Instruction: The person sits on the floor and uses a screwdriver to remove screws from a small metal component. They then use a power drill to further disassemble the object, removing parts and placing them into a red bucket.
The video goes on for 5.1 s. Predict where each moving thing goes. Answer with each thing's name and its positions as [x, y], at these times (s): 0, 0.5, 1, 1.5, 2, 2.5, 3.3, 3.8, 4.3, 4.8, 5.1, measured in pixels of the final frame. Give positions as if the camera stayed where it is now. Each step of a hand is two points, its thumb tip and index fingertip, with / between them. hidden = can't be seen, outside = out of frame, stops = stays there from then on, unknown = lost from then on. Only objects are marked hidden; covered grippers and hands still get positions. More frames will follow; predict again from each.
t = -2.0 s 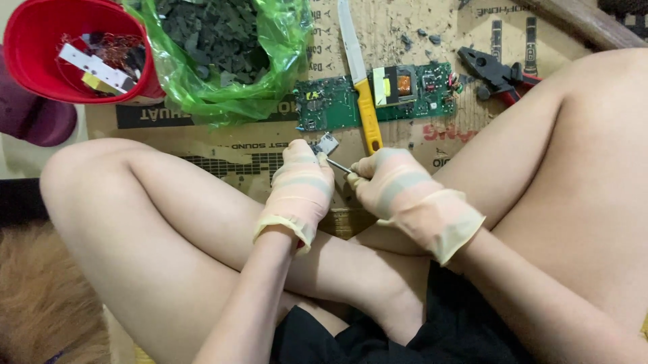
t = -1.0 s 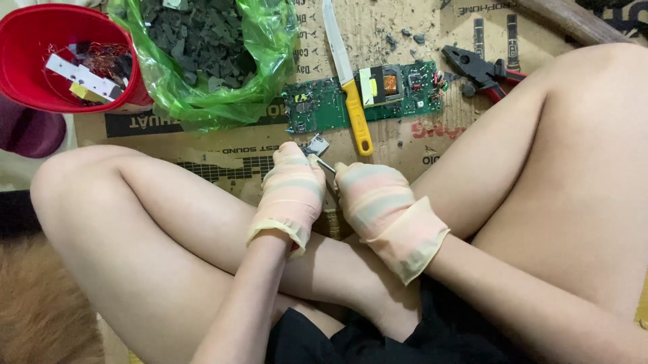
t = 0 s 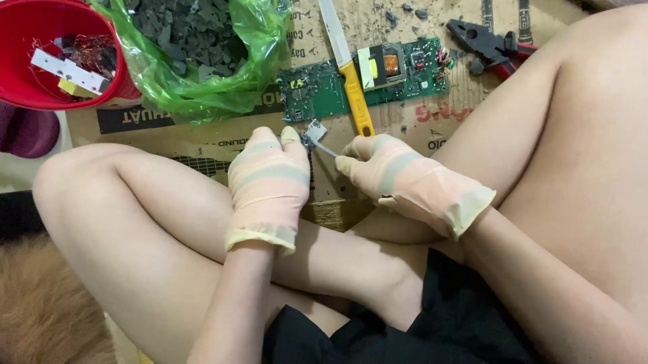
small metal component: [313, 133] [311, 139] [310, 140] [310, 141] [305, 139] [312, 138] [310, 138] [308, 139] [310, 143] [320, 136] [328, 144]
wooden-handled screwdriver: [337, 156] [339, 162] [335, 166] [323, 167] [320, 170] [348, 132] [331, 156] [324, 164] [345, 141] [344, 162] [358, 161]
left hand: [286, 131]/[276, 148] [296, 144]/[286, 163] [295, 146]/[278, 154] [296, 147]/[280, 152] [293, 144]/[279, 152] [301, 147]/[283, 156] [298, 144]/[286, 152] [296, 144]/[284, 151] [299, 144]/[287, 154] [298, 143]/[290, 147] [313, 157]/[300, 158]
right hand: [338, 164]/[342, 162] [353, 169]/[345, 176] [343, 174]/[340, 176] [329, 171]/[331, 187] [325, 179]/[327, 177] [352, 140]/[353, 146] [331, 159]/[342, 178] [336, 185]/[341, 192] [349, 153]/[349, 157] [351, 172]/[356, 187] [361, 162]/[370, 187]

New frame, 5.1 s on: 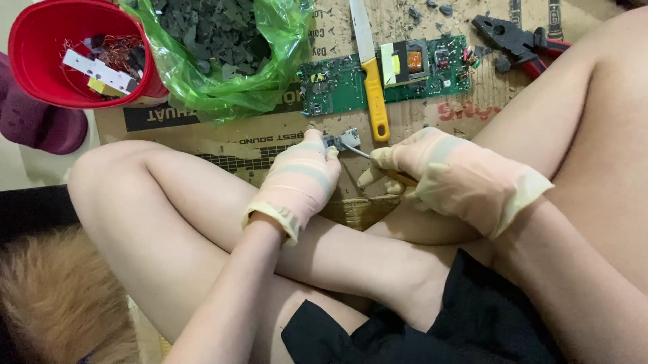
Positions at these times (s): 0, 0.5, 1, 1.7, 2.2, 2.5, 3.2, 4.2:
small metal component: [343, 141] [342, 143] [339, 144] [336, 134] [336, 121] stops
wooden-handled screwdriver: [373, 159] [368, 158] [346, 167] [370, 145] [366, 142] [371, 143] [353, 145] [351, 147]
left hand: [329, 154]/[315, 154] [329, 154]/[314, 153] [327, 155]/[311, 154] [324, 138]/[312, 145] [328, 132]/[315, 139] [328, 131]/[315, 140] [333, 132]/[316, 139] [334, 128]/[318, 135]
right hand: [376, 160]/[384, 185] [371, 155]/[382, 174] [351, 174]/[364, 194] [373, 151]/[380, 147] [368, 140]/[376, 153] [370, 142]/[379, 154] [391, 173]/[379, 172] [367, 170]/[374, 166]

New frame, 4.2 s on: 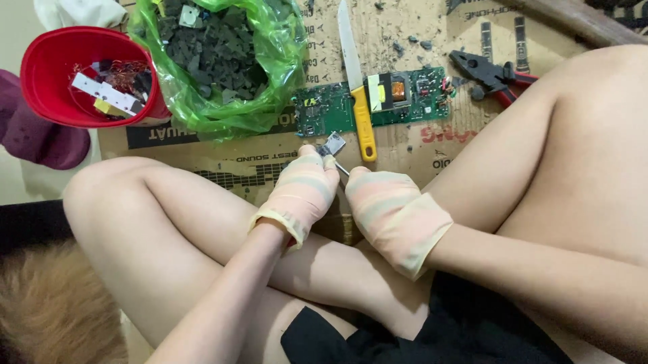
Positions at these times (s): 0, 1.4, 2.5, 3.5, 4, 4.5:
small metal component: [331, 145] [342, 117] [360, 137] [335, 127] [346, 127] [345, 130]
wooden-handled screwdriver: [344, 171] outside stops
left hand: [328, 153]/[312, 159] [320, 134]/[334, 139] [351, 143]/[361, 140] [343, 138]/[331, 120] [356, 137]/[332, 122] [359, 138]/[340, 121]
right hand: [359, 192]/[365, 188] [455, 40]/[405, 77] [397, 145]/[394, 113] outside outside unknown

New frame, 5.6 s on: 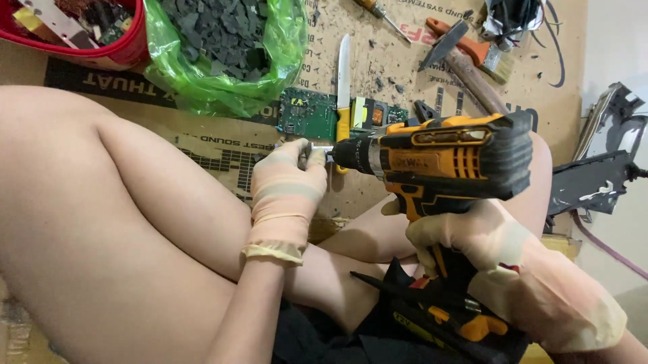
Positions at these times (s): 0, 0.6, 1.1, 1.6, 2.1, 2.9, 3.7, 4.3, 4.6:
small metal component: [316, 153] [327, 154] [329, 154] [328, 154] [328, 156] [338, 154] stops
yellow and black power drill: [446, 192] [441, 178] [443, 180] [434, 169] [421, 176] [442, 174] [432, 172] stops
left hand: [321, 151]/[307, 142] [318, 158]/[316, 167] [321, 157]/[316, 166] [323, 163]/[319, 169] [325, 155]/[322, 155] [321, 155]/[318, 148] [326, 156]/[322, 151] [333, 158]/[324, 151] [336, 157]/[326, 153]
right hand: [420, 240]/[392, 213] [425, 231]/[396, 202] [429, 233]/[400, 203] [423, 225]/[395, 200] [405, 224]/[392, 224] [436, 233]/[415, 218] [416, 220]/[390, 202] [429, 235]/[407, 226] [428, 231]/[404, 216]

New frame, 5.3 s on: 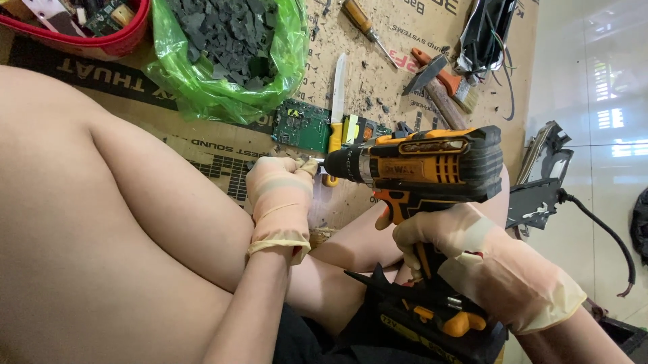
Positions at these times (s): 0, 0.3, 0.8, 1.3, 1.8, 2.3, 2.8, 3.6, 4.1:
small metal component: [318, 165] [317, 165] [317, 164] [317, 165] [315, 160] [319, 165] [304, 163] [304, 175] [307, 171]
yellow and black power drill: [422, 198] [422, 199] [422, 199] [421, 200] [416, 204] [416, 206] [417, 205] [415, 221] [407, 231]
left hand: [312, 169]/[300, 164] [312, 168]/[300, 163] [311, 167]/[300, 163] [310, 167]/[298, 163] [307, 165]/[296, 162] [306, 165]/[295, 161] [302, 167]/[290, 166] [298, 183]/[288, 180] [292, 183]/[287, 181]
right hand: [407, 244]/[388, 231] [409, 248]/[392, 237] [407, 246]/[391, 237] [401, 246]/[383, 235] [396, 249]/[378, 240] [396, 245]/[383, 247] [409, 268]/[401, 269] [384, 268]/[382, 268] [371, 259]/[371, 263]

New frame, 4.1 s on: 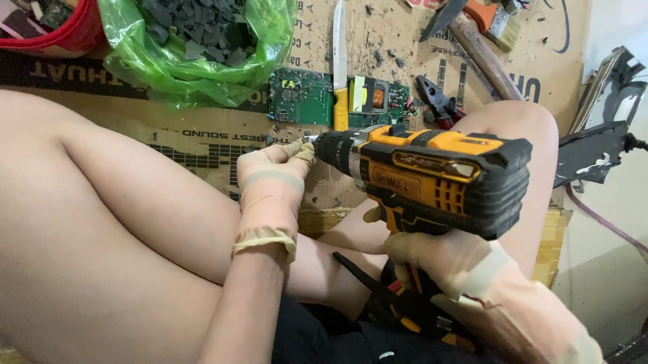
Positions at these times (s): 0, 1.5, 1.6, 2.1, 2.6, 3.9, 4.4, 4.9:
small metal component: [308, 142] [304, 161] [304, 162] [303, 154] [335, 190] [335, 190] [355, 171] [350, 166]
yellow and black power drill: [425, 207] [440, 194] [438, 195] [435, 183] [441, 166] [439, 203] [447, 192] [480, 196]
left hand: [303, 152]/[298, 149] [306, 145]/[302, 144] [307, 145]/[301, 145] [307, 143]/[303, 142] [299, 160]/[301, 160] [290, 166]/[284, 140] [336, 179]/[331, 172] [331, 179]/[332, 171]
right hand: [382, 239]/[383, 243] [418, 247]/[419, 268] [416, 246]/[416, 262] [412, 232]/[401, 231] [414, 206]/[415, 227] [431, 269]/[418, 274] [446, 250]/[419, 245] [458, 254]/[447, 235]

